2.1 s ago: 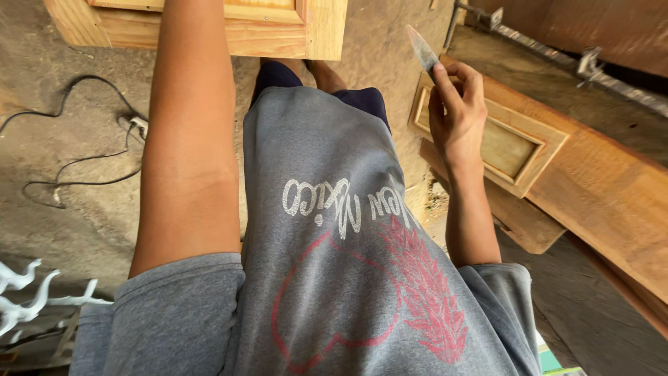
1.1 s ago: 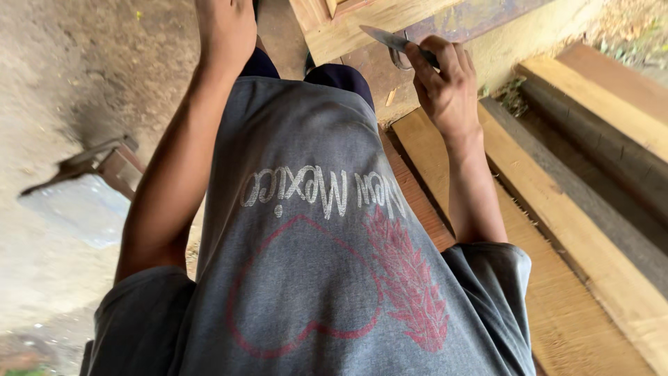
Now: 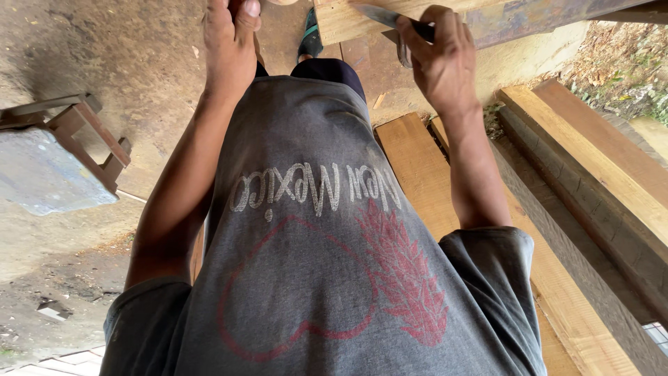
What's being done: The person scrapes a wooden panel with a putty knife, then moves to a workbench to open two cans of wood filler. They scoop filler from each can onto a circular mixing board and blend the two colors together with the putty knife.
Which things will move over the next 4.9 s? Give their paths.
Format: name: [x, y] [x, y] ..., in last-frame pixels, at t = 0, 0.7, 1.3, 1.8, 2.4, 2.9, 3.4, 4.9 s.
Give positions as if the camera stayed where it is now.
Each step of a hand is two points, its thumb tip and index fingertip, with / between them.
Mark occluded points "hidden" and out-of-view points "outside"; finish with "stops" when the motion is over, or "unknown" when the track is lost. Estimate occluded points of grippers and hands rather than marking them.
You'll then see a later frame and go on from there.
knife with dark handle: [395, 20] [482, 31] [356, 40] [328, 42] [351, 34] [400, 42] [332, 55] outside
round reddish mixing paddle: [280, 2] outside outside outside outside outside outside outside
left hand: [256, 1]/outside outside outside outside outside outside outside outside
right hand: [417, 27]/[401, 16] [486, 37]/[475, 21] [356, 72]/[359, 43] [328, 80]/[329, 56] [357, 69]/[353, 46] [395, 70]/[397, 42] [357, 88]/[353, 63] outside

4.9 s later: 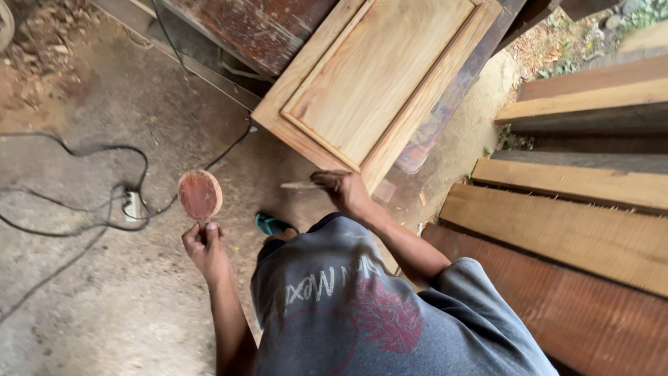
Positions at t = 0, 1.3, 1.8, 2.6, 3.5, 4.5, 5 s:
knife with dark handle: [311, 185] [312, 54] [439, 78] hidden [379, 138] [237, 16] outside
round reddish mixing paddle: [199, 194] [131, 69] [204, 32] [218, 39] [215, 27] outside outside
left hand: [211, 223]/[202, 223] [121, 106]/[113, 100] [181, 57]/[175, 49] [196, 70]/[187, 64] [190, 53]/[184, 46] outside outside
right hand: [324, 188]/[315, 177] [324, 71]/[316, 52] [446, 90]/[447, 78] [493, 62]/[484, 64] [388, 145]/[386, 140] [238, 33]/[243, 27] outside

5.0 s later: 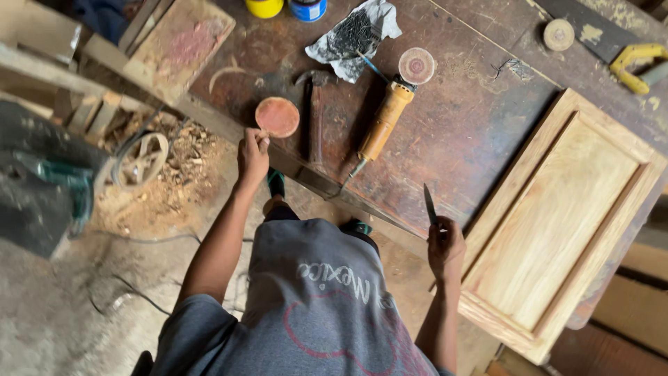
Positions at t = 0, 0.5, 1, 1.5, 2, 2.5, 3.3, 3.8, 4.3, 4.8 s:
knife with dark handle: [431, 212] [367, 209] [361, 270] [370, 247] [340, 207] [262, 90] [290, 180] [289, 179] [257, 102] hidden
yellow-labelled filler can: [264, 6] [264, 6] [263, 4] [258, 41] [272, 57] [272, 57] [272, 57] [240, 35] outside outside
round metal can lid: hidden outside outside [255, 25] [252, 24] [249, 24] [249, 24] [251, 31] outside [243, 20]
left hand: [267, 138]/[260, 134] [263, 68]/[256, 41] [270, 3]/outside [257, 47]/[274, 6] outside outside [265, 41]/outside [256, 54]/[270, 15] outside [236, 23]/[270, 17]
right hand: [433, 226]/[438, 220] [359, 224]/[367, 220] [348, 279]/[358, 277] [357, 265]/[366, 261] [324, 214]/[336, 212] [230, 81]/[242, 84] [269, 175]/[282, 177] [268, 181]/[281, 184] [258, 121]/[265, 109] [263, 75]/[267, 75]

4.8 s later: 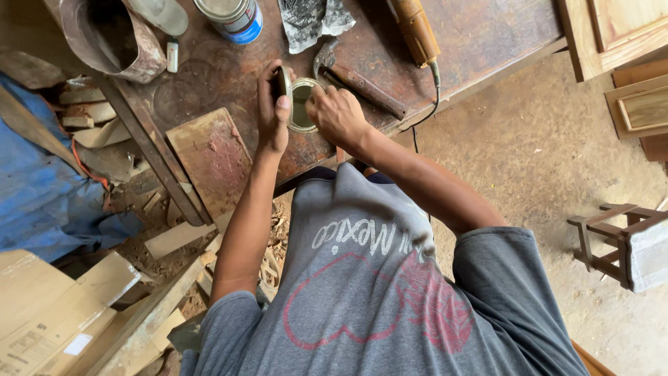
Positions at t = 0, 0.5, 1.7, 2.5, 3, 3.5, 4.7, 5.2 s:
knife with dark handle: hidden hidden [338, 110] [339, 116] [339, 109] [358, 124] [356, 121] [377, 101]
yellow-labelled filler can: [302, 106] [332, 100] [331, 95] [311, 100] [305, 101] [291, 100] stops
round metal can lid: [284, 90] [313, 100] [302, 93] [292, 93] [293, 94] [265, 92] [218, 112] [220, 120]
left hand: [284, 99]/[278, 62] [313, 114]/[304, 72] [299, 101]/[286, 66] [294, 104]/[280, 67] [295, 105]/[279, 67] [270, 103]/[255, 75] [193, 121]/[220, 86] [189, 130]/[222, 89]
right hand: [317, 109]/[316, 105] [332, 116]/[336, 119] [353, 127]/[352, 115] [353, 134]/[349, 115] [351, 129]/[348, 112] [370, 135]/[363, 123] [382, 136]/[366, 120] [377, 125]/[378, 112]

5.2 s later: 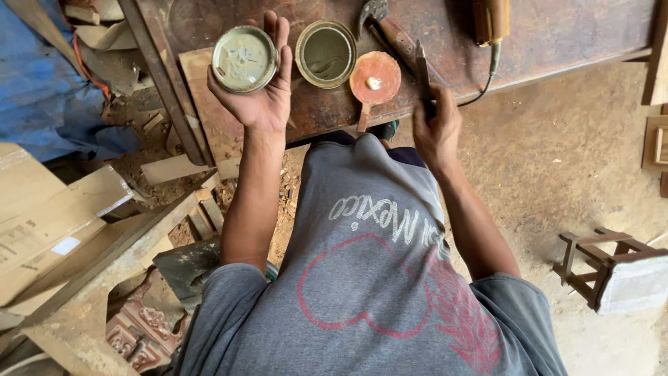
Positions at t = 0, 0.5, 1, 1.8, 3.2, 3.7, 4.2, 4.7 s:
knife with dark handle: [423, 75] [377, 48] [393, 46] [351, 53] [359, 73] [365, 66] [350, 85] [370, 70]
yellow-labelled filler can: [326, 54] [326, 54] [326, 54] [326, 54] [332, 66] [334, 72] [337, 70] [330, 55]
round metal can lid: [244, 60] [296, 68] [238, 77] [254, 52] [287, 90] stops
left hand: [206, 62]/[252, 20] [253, 63]/[308, 27] [207, 80]/[246, 44] [230, 51]/[258, 25] [344, 102]/[320, 53] [347, 106]/[320, 58] [350, 100]/[323, 56] [342, 86]/[299, 34]
right hand: [415, 104]/[420, 89] [343, 86]/[359, 71] [407, 73]/[402, 54] [376, 56]/[372, 49] [374, 80]/[360, 69] [379, 75]/[368, 67] [361, 82]/[357, 77] [398, 82]/[392, 75]

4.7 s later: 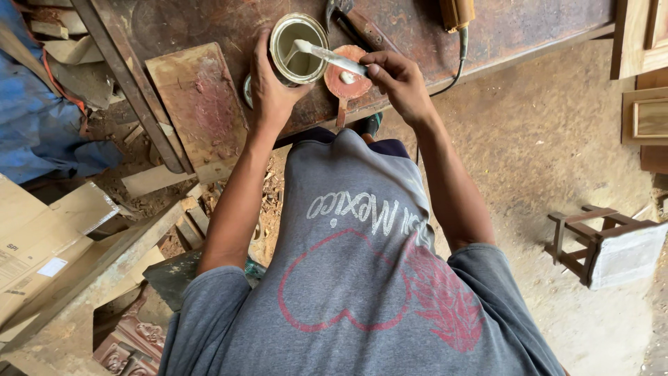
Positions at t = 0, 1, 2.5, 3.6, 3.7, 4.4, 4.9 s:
knife with dark handle: [339, 62] [339, 67] [363, 85] [373, 87] [368, 93] [363, 93] [370, 90]
yellow-labelled filler can: [297, 49] [298, 48] [275, 27] stops
left hand: [314, 81]/[263, 30] [321, 75]/[269, 28] [342, 127]/[348, 110] [340, 122]/[346, 112] [340, 122]/[346, 112] [341, 120]/[346, 111] [345, 126]/[349, 114]
right hand: [368, 72]/[362, 65] [356, 83]/[353, 75] [378, 100]/[372, 88] [386, 103]/[382, 92] [385, 100]/[379, 90] [386, 101]/[370, 90] [383, 111]/[373, 90]

